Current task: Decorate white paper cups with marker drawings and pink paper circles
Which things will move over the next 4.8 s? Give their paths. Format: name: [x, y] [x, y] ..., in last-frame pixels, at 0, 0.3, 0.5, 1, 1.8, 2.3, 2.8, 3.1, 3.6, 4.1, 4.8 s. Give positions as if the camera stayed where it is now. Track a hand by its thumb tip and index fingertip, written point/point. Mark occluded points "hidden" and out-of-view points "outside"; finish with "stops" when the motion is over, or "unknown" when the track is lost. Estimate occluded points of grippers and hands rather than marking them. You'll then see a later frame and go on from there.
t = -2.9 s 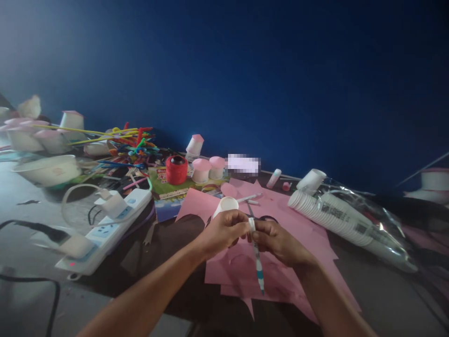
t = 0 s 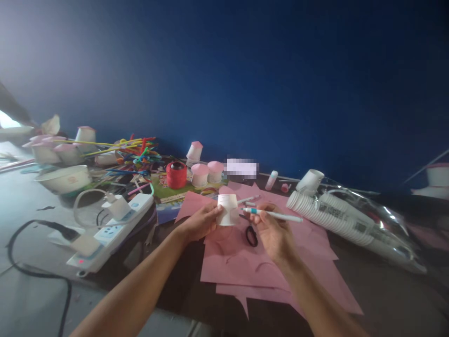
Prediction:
white marker with teal band: [272, 214] [269, 224] [264, 227] [263, 227] [264, 228] [267, 225] stops
right hand: [262, 212]/[262, 208] [257, 218]/[249, 213] [252, 219]/[244, 217] [251, 219]/[243, 217] [251, 220]/[244, 219] [255, 217]/[248, 215] [255, 219]/[247, 218] [256, 217]/[248, 216] [259, 214]/[251, 212] stops

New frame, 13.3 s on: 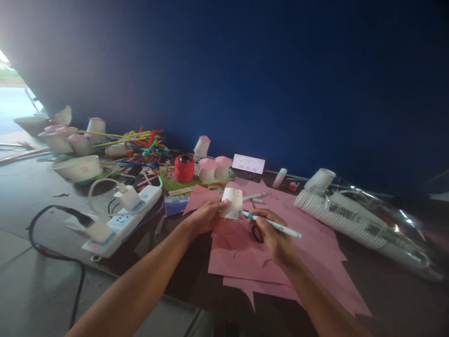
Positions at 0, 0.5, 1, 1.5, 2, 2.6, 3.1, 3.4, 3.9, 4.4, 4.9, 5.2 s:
white marker with teal band: [272, 224] [271, 226] [273, 225] [276, 223] [282, 219] [279, 221] [272, 228] stops
right hand: [258, 217]/[251, 214] [257, 219]/[250, 217] [259, 219]/[252, 217] [262, 217]/[255, 216] [269, 210]/[264, 207] [265, 214]/[259, 210] [257, 220]/[250, 216] stops

